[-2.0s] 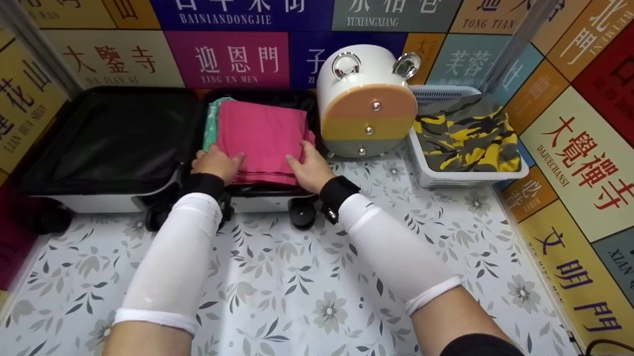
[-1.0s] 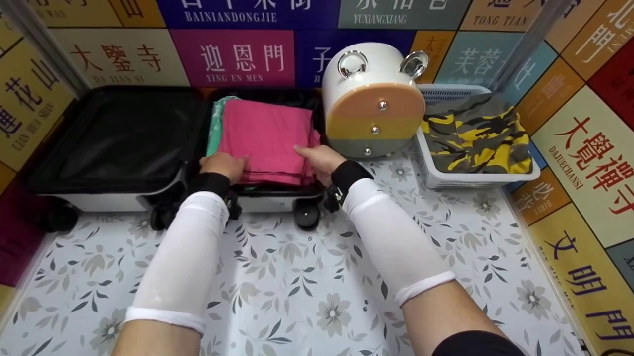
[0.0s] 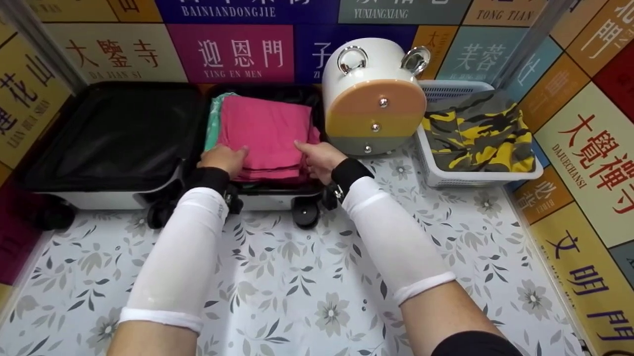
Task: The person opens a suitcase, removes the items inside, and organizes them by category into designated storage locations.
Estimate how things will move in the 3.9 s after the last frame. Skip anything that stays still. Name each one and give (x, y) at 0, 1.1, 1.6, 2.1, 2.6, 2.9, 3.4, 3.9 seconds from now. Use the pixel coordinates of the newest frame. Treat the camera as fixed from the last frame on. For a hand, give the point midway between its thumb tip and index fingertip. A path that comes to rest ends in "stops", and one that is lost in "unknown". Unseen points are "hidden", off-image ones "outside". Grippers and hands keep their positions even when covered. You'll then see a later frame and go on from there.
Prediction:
left hand: (243, 145) (240, 141) (235, 135) (240, 121) (238, 127) (240, 141) (244, 151) (247, 141)
right hand: (305, 143) (302, 144) (298, 144) (302, 140) (297, 143) (292, 157) (295, 161) (294, 148)

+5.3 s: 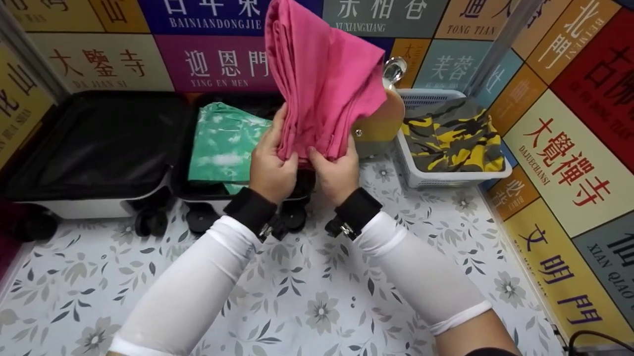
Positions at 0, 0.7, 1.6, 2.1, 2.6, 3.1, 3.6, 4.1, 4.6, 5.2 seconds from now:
folded pink garment: (322, 84) (391, 72) hidden hidden (451, 132) stops
left hand: (298, 123) (332, 120) (245, 147) (238, 154) (238, 155) (238, 156) (238, 156) (229, 152) (218, 152) (218, 150)
right hand: (326, 131) (428, 105) unknown

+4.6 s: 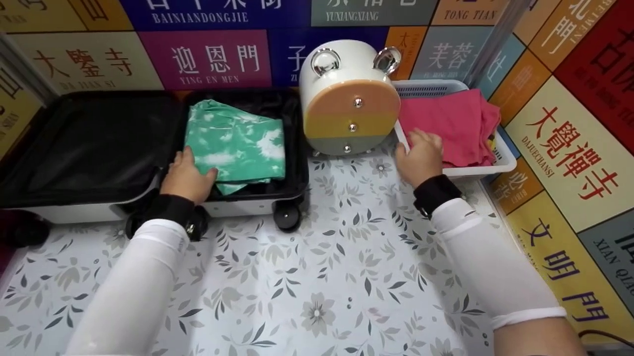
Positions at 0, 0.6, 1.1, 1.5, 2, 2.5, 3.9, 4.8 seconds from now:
left hand: (207, 152) (206, 149) (206, 149) (206, 148) (206, 150) (204, 153) (209, 162) (213, 166)
right hand: (409, 135) (318, 142) (288, 145) (284, 147) (284, 148) (283, 148) (277, 157) (277, 151)

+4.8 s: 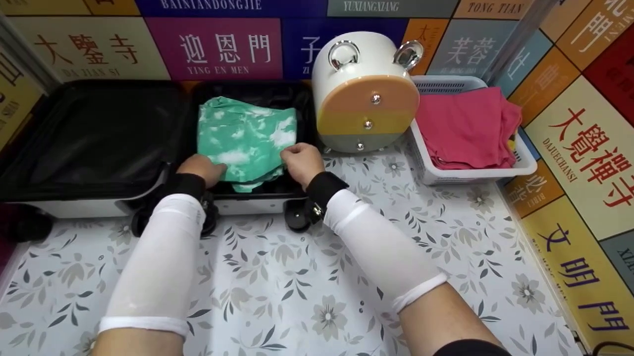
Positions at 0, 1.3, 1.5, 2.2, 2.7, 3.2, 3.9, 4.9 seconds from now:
green and white tie-dye garment: (247, 141) (247, 142) (247, 142) (255, 140) (255, 136) (261, 134) (264, 126) (276, 113)
left hand: (222, 162) (227, 153) (230, 153) (249, 147) (259, 148) (256, 146) (256, 144) (264, 144)
right hand: (289, 147) (277, 157) (276, 148) (279, 159) (283, 142) (285, 151) (291, 143) (304, 137)

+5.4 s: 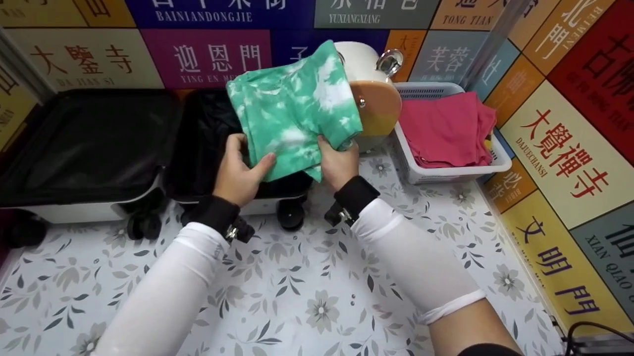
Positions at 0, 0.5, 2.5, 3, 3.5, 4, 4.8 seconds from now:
green and white tie-dye garment: (295, 112) (349, 90) (463, 130) (459, 116) (456, 125) stops
right hand: (330, 127) (378, 104) (482, 133) (481, 128) (473, 138) (478, 138) (482, 145)

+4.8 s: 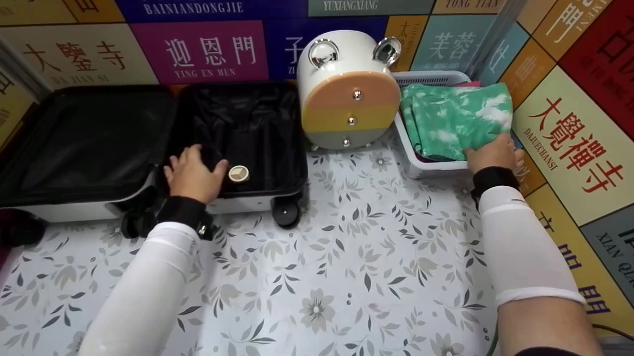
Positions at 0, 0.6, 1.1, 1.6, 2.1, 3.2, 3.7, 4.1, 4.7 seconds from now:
orange organizer drawer with silver knob: (355, 93) (355, 93) (355, 93) (355, 93) (355, 93) (354, 93) (357, 100) (358, 105) (360, 111)
right hand: (488, 137) (461, 113) (405, 104) (377, 100) (363, 95) (362, 91) (365, 99) (367, 105) (369, 112)

